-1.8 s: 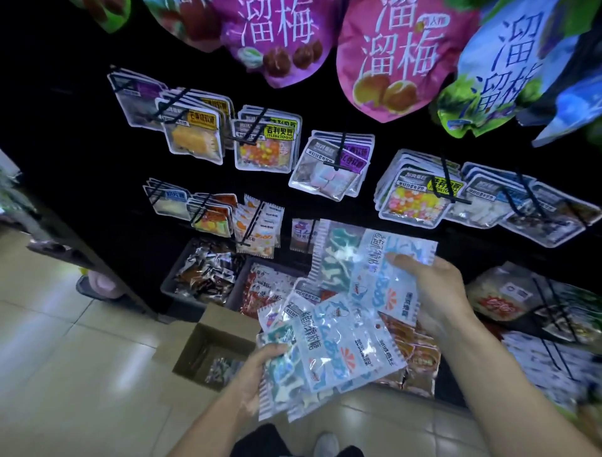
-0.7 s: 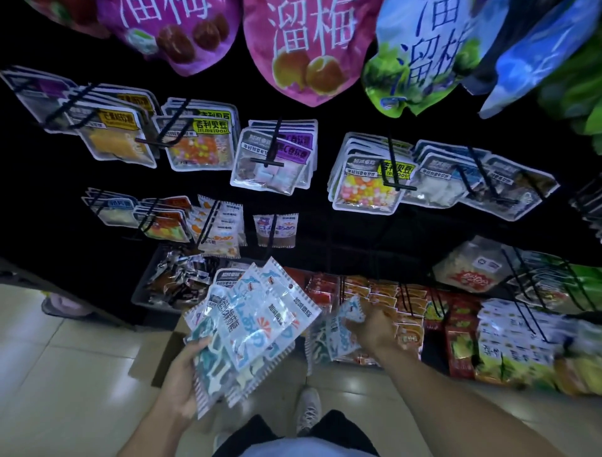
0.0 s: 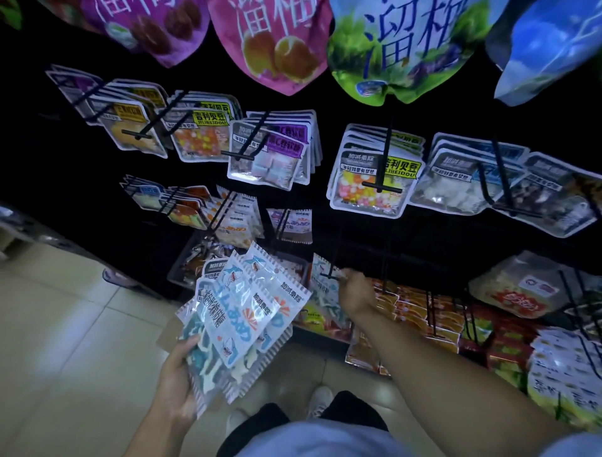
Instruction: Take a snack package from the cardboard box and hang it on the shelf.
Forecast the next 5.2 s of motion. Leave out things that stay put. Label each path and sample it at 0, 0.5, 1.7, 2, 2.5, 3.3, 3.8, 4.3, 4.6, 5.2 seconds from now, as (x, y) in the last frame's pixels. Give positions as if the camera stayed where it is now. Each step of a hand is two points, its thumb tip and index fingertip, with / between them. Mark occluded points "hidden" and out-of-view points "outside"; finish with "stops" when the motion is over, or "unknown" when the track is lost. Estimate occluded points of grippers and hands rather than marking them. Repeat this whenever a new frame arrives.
light blue gummy packet: (328, 290) (330, 287) (337, 238) stops
light blue gummy packet: (245, 320) (249, 321) (275, 315) (289, 301) (269, 295) (285, 276) (349, 278) (334, 324) (340, 298) (333, 289)
light blue gummy packet: hidden hidden hidden hidden hidden (228, 322) (215, 309) (222, 303) (223, 306) (244, 308)
orange-label pack of colorful cube candy: hidden hidden hidden hidden (218, 279) (203, 285) (178, 299) (178, 300) (178, 309) (200, 314)
purple and white gummy packet: hidden hidden hidden hidden hidden hidden (230, 350) (242, 349) (250, 345) (278, 344)
left hand: (206, 352)/(227, 335) (212, 342)/(238, 320) (249, 328)/(261, 320) (259, 319)/(265, 314) (226, 297)/(248, 299) (212, 316)/(237, 313) (192, 326)/(206, 318) (195, 326)/(210, 320) (206, 330)/(216, 322) (228, 333)/(239, 321)
right hand: (345, 280)/(334, 282) (344, 274)/(338, 274) (361, 236)/(355, 228) (339, 270)/(335, 267) (296, 273)/(310, 278) (326, 257)/(322, 256) (372, 248)/(367, 248) (342, 298)/(347, 298) (355, 285)/(353, 294) (342, 270)/(344, 267)

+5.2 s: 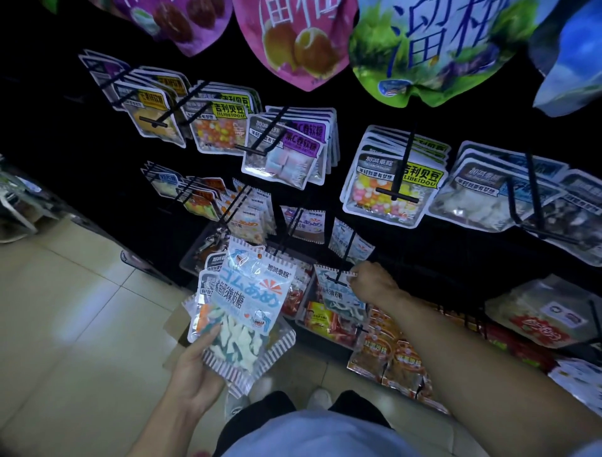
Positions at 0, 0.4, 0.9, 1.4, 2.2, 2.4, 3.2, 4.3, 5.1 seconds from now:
light blue gummy packet: (340, 294) (341, 295) (340, 294) (340, 289) (341, 282) (343, 262) (349, 247) stops
light blue gummy packet: (245, 305) (252, 305) (258, 310) (261, 307) (259, 305) (260, 301) (254, 305) (231, 293) (307, 322)
orange-label pack of colorful cube candy: (200, 306) (209, 304) (220, 304) (224, 299) (221, 298) (222, 296) (211, 304) (180, 285) (188, 293)
purple and white gummy packet: (276, 346) (286, 342) (295, 341) (298, 340) (294, 338) (296, 336) (288, 341) hidden (197, 337)
left hand: (226, 328)/(239, 318) (235, 329)/(247, 314) (246, 336)/(252, 311) (248, 329)/(255, 312) (246, 321)/(251, 310) (244, 335)/(251, 308) (242, 325)/(248, 311) (199, 310)/(211, 304) (180, 295)/(193, 298)
right hand: (351, 275)/(353, 272) (356, 282)/(357, 289) (353, 276)/(357, 286) (357, 280)/(354, 288) (364, 274)/(359, 279) (373, 268)/(357, 253) (378, 245)/(377, 244) (226, 285)/(237, 281) (324, 283)/(329, 320)

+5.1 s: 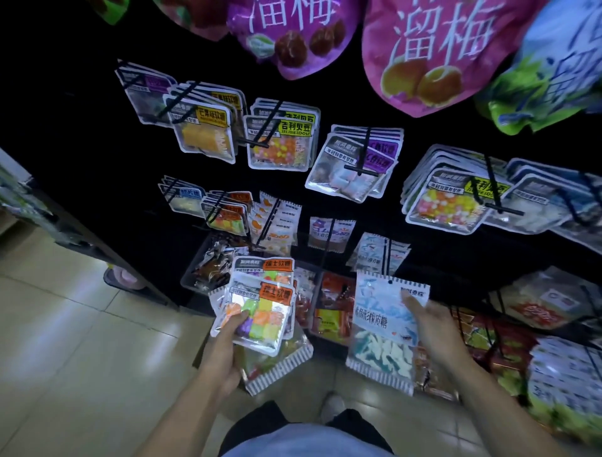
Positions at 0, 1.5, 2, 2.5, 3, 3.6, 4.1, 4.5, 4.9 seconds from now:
light blue gummy packet: (387, 329) (375, 298) (374, 281) (378, 256) stops
orange-label pack of colorful cube candy: (255, 312) (363, 329) (369, 329) (361, 327) (379, 327) (324, 319) (274, 311) (254, 310) (251, 310)
orange-label pack of colorful cube candy: (266, 268) (325, 277) (330, 280) (326, 279) (348, 275) (318, 268) (289, 253) (275, 252) (261, 256)
purple and white gummy packet: (273, 356) (352, 375) (359, 378) (352, 375) (350, 376) (309, 368) (274, 359) (261, 357) (260, 357)
left hand: (252, 315)/(256, 316) (317, 330)/(323, 327) (323, 331)/(329, 330) (321, 331)/(326, 329) (335, 325)/(326, 319) (303, 325)/(294, 314) (267, 318)/(256, 306) (255, 320)/(244, 308) (252, 320)/(244, 310)
right hand: (401, 290)/(402, 325) (399, 283)/(400, 293) (403, 277)/(398, 281) (414, 251)/(405, 249) (355, 309)/(359, 261) (323, 301)/(334, 276) (290, 289)/(307, 258) (280, 278)/(290, 255) (281, 278)/(283, 263)

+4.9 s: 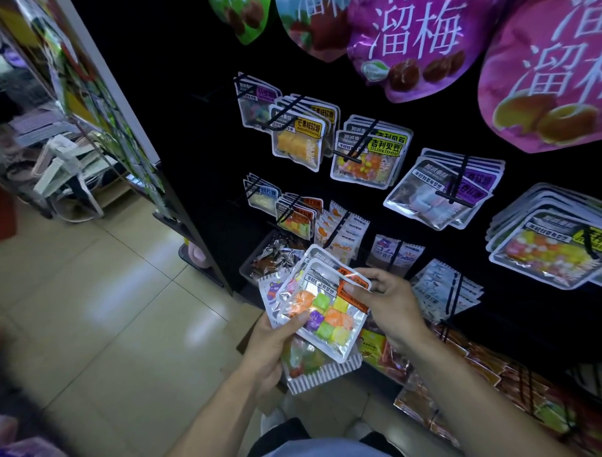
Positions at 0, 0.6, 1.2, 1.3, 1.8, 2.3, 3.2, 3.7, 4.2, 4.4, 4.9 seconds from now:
orange-label pack of colorful cube candy: (325, 310) (309, 314) (282, 300) (283, 278) (287, 248) (276, 229) (273, 203) (273, 203) (273, 203) (273, 203) hidden
orange-label pack of colorful cube candy: (329, 263) (287, 280) (242, 305) (228, 303) (204, 270) (207, 243) (221, 241) (257, 240) (320, 217) (307, 244) (291, 232)
orange-label pack of colorful cube candy: hidden hidden hidden hidden hidden hidden hidden hidden (234, 249) (226, 249) (204, 251)
purple and white gummy packet: (312, 358) (294, 360) (251, 353) (245, 345) (227, 308) (212, 280) (222, 276) (253, 276) (239, 280) (232, 279) (213, 282)
left hand: (311, 321)/(303, 309) (283, 309)/(286, 307) (239, 307)/(243, 305) (224, 305)/(229, 304) (196, 270)/(203, 273) (195, 239)/(205, 243) (209, 238)/(219, 245) (244, 236)/(248, 237) (229, 244)/(229, 245) (220, 243)/(220, 245) (197, 246)/(200, 249)
right hand: (345, 287)/(349, 274) (332, 302)/(334, 280) (304, 290)/(306, 290) (301, 268)/(308, 268) (293, 242)/(293, 248) (296, 228)/(292, 232) (298, 209)/(295, 207) (274, 227)/(284, 210) (326, 214)/(328, 209) (314, 225)/(314, 220) (294, 226)/(292, 228)

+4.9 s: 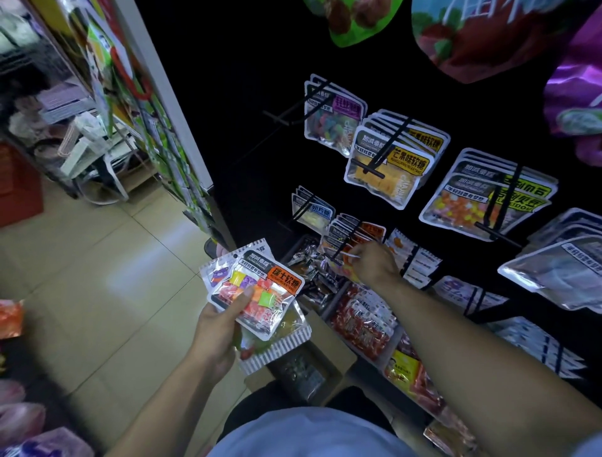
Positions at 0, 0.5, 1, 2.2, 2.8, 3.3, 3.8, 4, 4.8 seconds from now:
orange-label pack of colorful cube candy: (346, 263) (337, 266) (341, 257) (340, 252) hidden hidden hidden hidden hidden
orange-label pack of colorful cube candy: (256, 293) (253, 303) (254, 304) (379, 288) (339, 273) (339, 269) (337, 258) stops
purple and white gummy packet: (268, 337) (264, 344) (260, 344) (269, 298) (255, 302) (250, 300) (294, 304) (332, 319) (445, 445)
left hand: (253, 293)/(252, 290) (250, 302)/(254, 300) (249, 303)/(251, 298) (269, 291)/(270, 289) (254, 296)/(256, 295) (250, 296)/(251, 294) (295, 302)/(298, 301) (337, 316)/(338, 313) (422, 386)/(403, 369)
right hand: (353, 260)/(350, 261) (348, 257)/(348, 251) (363, 252)/(356, 247) (400, 277)/(393, 271) (351, 261)/(348, 260) (354, 258)/(353, 254) (364, 275)/(362, 268) (366, 307)/(366, 323) (453, 396)/(455, 388)

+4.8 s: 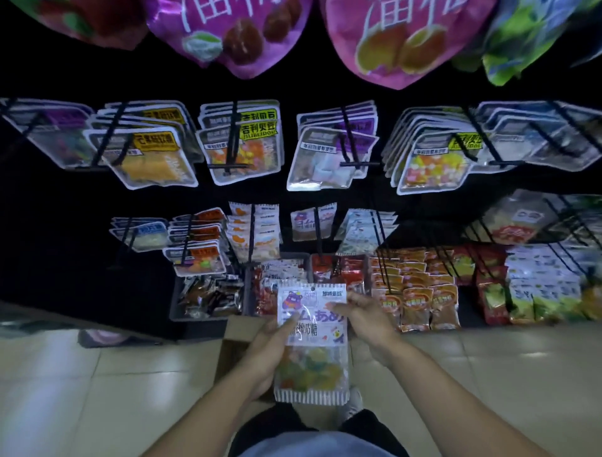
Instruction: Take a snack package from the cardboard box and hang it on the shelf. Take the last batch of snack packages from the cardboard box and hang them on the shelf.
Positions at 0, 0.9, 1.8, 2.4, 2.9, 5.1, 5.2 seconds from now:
purple and white gummy packet: (312, 342) (337, 291) (337, 279) (323, 234) (323, 241) hidden hidden
bunch of clear snack packs: (269, 373) (269, 373) (269, 373) (269, 373) hidden hidden (256, 380)
left hand: (300, 310)/(290, 308) (308, 285)/(312, 294) (306, 268)/(306, 286) (302, 230)/(301, 239) (291, 289)/(303, 290) unknown
right hand: (321, 300)/(329, 292) (340, 263)/(341, 264) (342, 253)/(346, 259) (344, 217)/(336, 214) (345, 239)/(335, 228) unknown

